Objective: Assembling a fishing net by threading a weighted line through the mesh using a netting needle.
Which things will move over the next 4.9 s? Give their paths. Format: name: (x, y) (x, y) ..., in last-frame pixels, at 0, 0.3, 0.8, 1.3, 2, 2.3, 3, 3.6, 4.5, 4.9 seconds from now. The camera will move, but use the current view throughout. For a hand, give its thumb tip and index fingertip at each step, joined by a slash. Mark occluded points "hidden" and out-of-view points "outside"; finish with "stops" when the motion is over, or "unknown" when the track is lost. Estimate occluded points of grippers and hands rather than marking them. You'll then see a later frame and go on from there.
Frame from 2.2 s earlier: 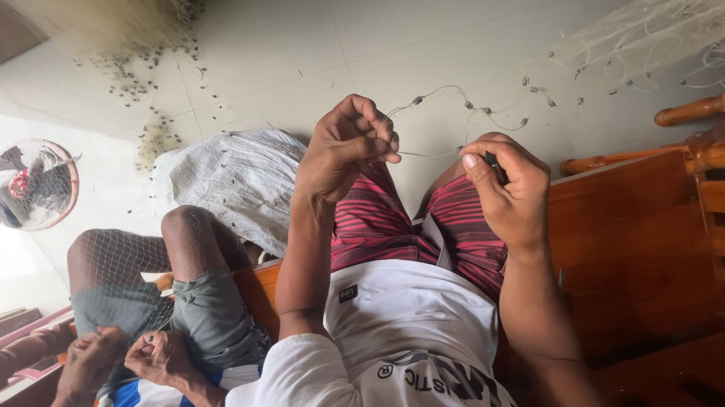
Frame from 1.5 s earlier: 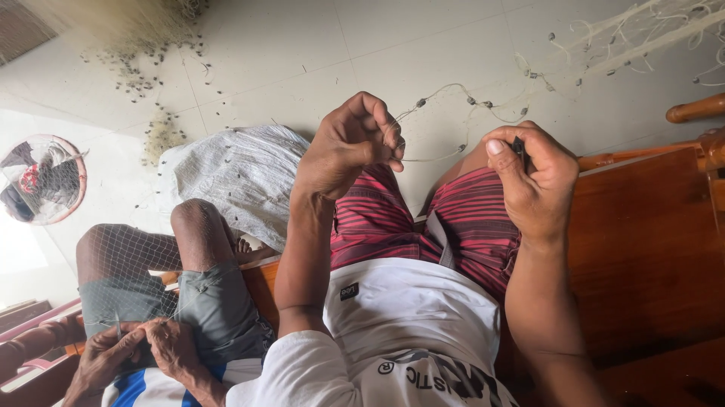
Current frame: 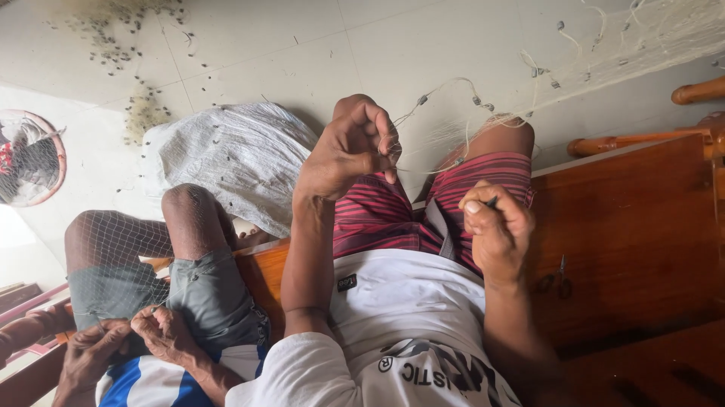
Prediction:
dark netting needle: (492, 203) (493, 209) (508, 201) (513, 199) (512, 207) (401, 234) hidden hidden (434, 177) (419, 183)
fishing net with weighted line: (485, 111) (483, 122) (483, 133) (487, 138) (492, 137) (513, 125) (513, 123) (526, 119) (505, 115) (499, 120)
left hand: (392, 165)/(393, 134) (393, 169)/(394, 138) (399, 180)/(397, 158) (401, 188)/(395, 179) (403, 189)/(400, 187) (415, 202)/(413, 184) (396, 165)/(402, 167) (405, 189)/(402, 171) (391, 152)/(389, 149) (399, 162)/(399, 156)
right hand: (469, 202)/(462, 204) (470, 207)/(467, 210) (488, 208)/(484, 214) (496, 206)/(489, 213) (493, 216)/(484, 220) (384, 231)/(373, 220) (407, 229)/(397, 200) (279, 286)/(261, 273) (441, 178)/(433, 167) (424, 183)/(417, 174)

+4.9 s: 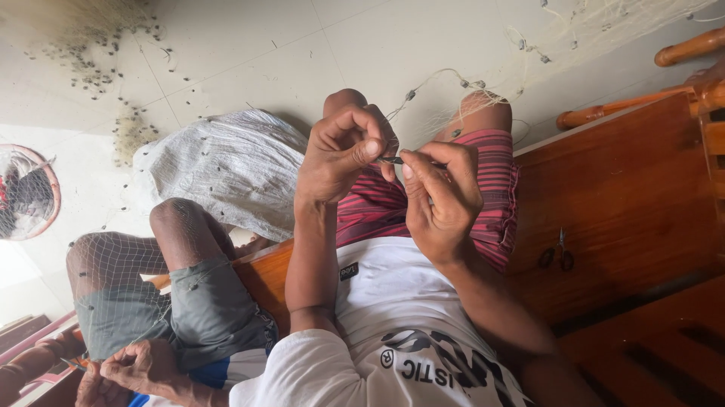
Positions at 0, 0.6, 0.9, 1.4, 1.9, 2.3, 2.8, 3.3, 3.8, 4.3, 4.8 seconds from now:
dark netting needle: (403, 162) (370, 166) (384, 141) (388, 133) (407, 132) (410, 129) (410, 131) (391, 140) (355, 216) (475, 195) (409, 215)
fishing net with weighted line: (476, 90) (476, 106) (481, 87) (484, 84) (491, 86) (493, 75) (489, 74) (490, 85) (491, 88) (487, 91) (494, 88)
left hand: (383, 144)/(382, 139) (388, 144)/(387, 140) (347, 142)/(382, 132) (370, 133)/(372, 136) (367, 119)/(377, 124) (370, 120)/(376, 125) (367, 116)/(371, 120) (383, 123)/(384, 126) (393, 134)/(390, 138) (392, 129)/(389, 133) (384, 146)/(383, 130)
right hand: (408, 161)/(401, 153) (375, 170)/(370, 149) (388, 144)/(403, 115) (406, 137)/(402, 107) (427, 127)/(419, 104) (427, 120)/(423, 101) (431, 129)/(420, 105) (382, 141)/(387, 120) (330, 241)/(332, 253) (484, 182)/(470, 180) (357, 247)/(321, 242)

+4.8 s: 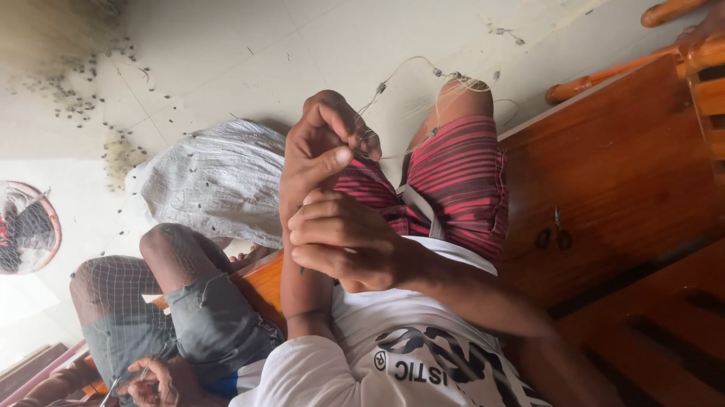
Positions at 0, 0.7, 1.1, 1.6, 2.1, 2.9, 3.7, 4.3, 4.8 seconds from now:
dark netting needle: (378, 224) (290, 262) (272, 270) (339, 211) (388, 167) (387, 173) (361, 203) (417, 191) (397, 219)
fishing net with weighted line: (455, 81) (451, 91) (456, 91) (451, 90) (445, 94) (449, 98) (449, 100) (445, 99) (439, 103)
left hand: (352, 153)/(350, 136) (340, 187)/(348, 135) (372, 178)/(358, 139) (379, 159)/(359, 125) (374, 156)/(346, 132) (375, 171)/(362, 132) (372, 171)/(363, 161) (366, 171)/(357, 160) (360, 171)/(347, 159)
right hand: (326, 264)/(291, 261) (297, 256)/(283, 260) (286, 266)/(261, 268) (435, 186)/(432, 179) (406, 169)/(394, 160) (395, 174)/(389, 169) (351, 232)/(339, 244) (399, 191)/(398, 180) (373, 215)/(371, 210)

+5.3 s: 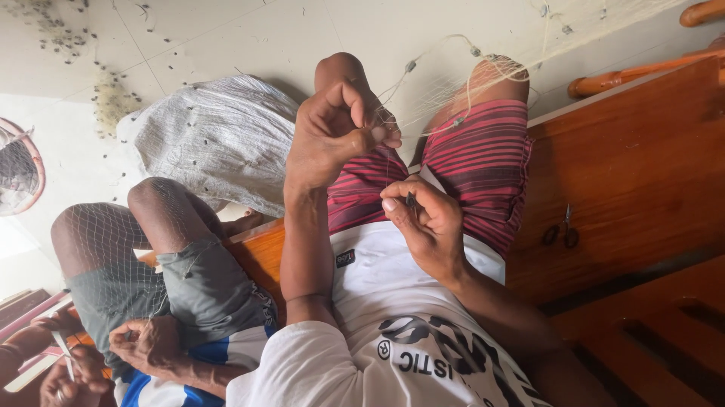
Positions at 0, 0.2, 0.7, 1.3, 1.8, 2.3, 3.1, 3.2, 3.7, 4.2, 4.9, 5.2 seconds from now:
dark netting needle: (411, 202) (414, 202) (438, 198) (445, 179) (436, 164) (424, 216) (450, 236) (459, 236) (490, 235) (464, 182) (517, 166) (523, 165)
fishing net with weighted line: (485, 68) (480, 59) (468, 78) (465, 84) (464, 87) (455, 85) (456, 93) (458, 92) (468, 91) (506, 43) outside outside
left hand: (390, 134)/(368, 127) (381, 132)/(355, 122) (370, 138)/(356, 100) (373, 149)/(361, 96) (372, 151)/(358, 96) (360, 148)/(350, 98) (358, 146)/(353, 99) (360, 146)/(356, 99) (367, 147)/(365, 103) (391, 107)/(408, 64) (403, 64)/(402, 57) (388, 77)/(378, 71)
right hand: (386, 198)/(383, 195) (388, 197)/(382, 193) (416, 201)/(412, 192) (406, 165)/(405, 153) (395, 146)/(394, 149) (387, 198)/(381, 192) (409, 216)/(398, 215) (419, 216)/(409, 214) (449, 216)/(435, 213) (460, 173)/(452, 164) (487, 145)/(481, 135) (481, 144)/(473, 136)

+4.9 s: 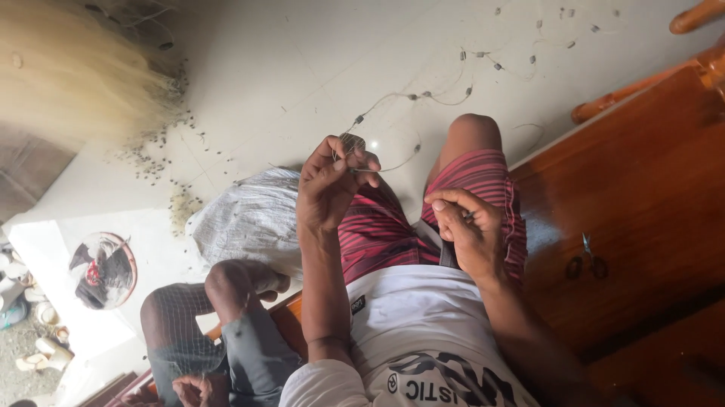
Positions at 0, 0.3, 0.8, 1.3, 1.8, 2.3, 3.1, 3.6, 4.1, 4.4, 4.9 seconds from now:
dark netting needle: (467, 218) (469, 217) (473, 214) (408, 195) (389, 189) (397, 198) (489, 195) (506, 151) (512, 142) (506, 141) (495, 143)
fishing net with weighted line: (431, 96) (411, 105) (420, 118) (419, 124) (388, 117) (389, 117) (383, 90) (385, 77) (396, 82) (395, 68) (395, 65)
left hand: (345, 163)/(346, 157) (335, 174)/(330, 171) (349, 184)/(342, 182) (348, 185)/(338, 181) (336, 180)/(329, 177) (326, 172)/(320, 168) (287, 151)/(282, 150) (285, 135)/(279, 134) (297, 131)/(290, 130) (300, 129)/(292, 125) (301, 120)/(294, 119)
right hand: (437, 205)/(431, 198) (428, 206)/(421, 200) (440, 207)/(432, 199) (369, 188)/(366, 178) (352, 180)/(350, 178) (357, 190)/(357, 185) (490, 200)/(472, 165) (524, 141)/(507, 108) (534, 128)/(516, 99) (528, 127)/(511, 100) (504, 136)/(485, 112)

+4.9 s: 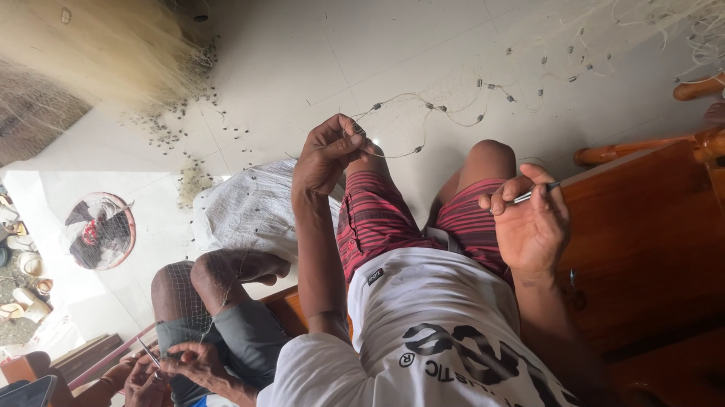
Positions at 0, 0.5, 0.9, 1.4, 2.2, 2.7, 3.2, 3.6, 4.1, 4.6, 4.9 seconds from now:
dark netting needle: (530, 194) (534, 192) (534, 198) (532, 199) (505, 207) (468, 226) (511, 214) (520, 215) (532, 212) (525, 201) (522, 214)
fishing net with weighted line: (455, 111) (450, 105) (451, 119) (440, 119) (450, 115) (448, 113) (452, 117) (458, 116) (468, 117) (464, 123) (474, 133)
left hand: (361, 142)/(355, 139) (362, 142)/(355, 135) (363, 148)/(358, 142) (358, 151)/(352, 147) (367, 147)/(361, 145) (365, 147)/(360, 146) (365, 147)/(361, 145) (371, 142)/(366, 141) (380, 144)/(376, 142) (373, 155)/(368, 154) (383, 165)/(379, 160)
right hand: (539, 191)/(526, 166) (541, 189)/(526, 164) (544, 193)/(529, 170) (548, 192)/(529, 170) (529, 198)/(511, 174) (473, 224)/(455, 207) (524, 205)/(503, 189) (535, 207)/(513, 193) (542, 207)/(527, 187) (536, 199)/(524, 182) (529, 213)/(519, 199)

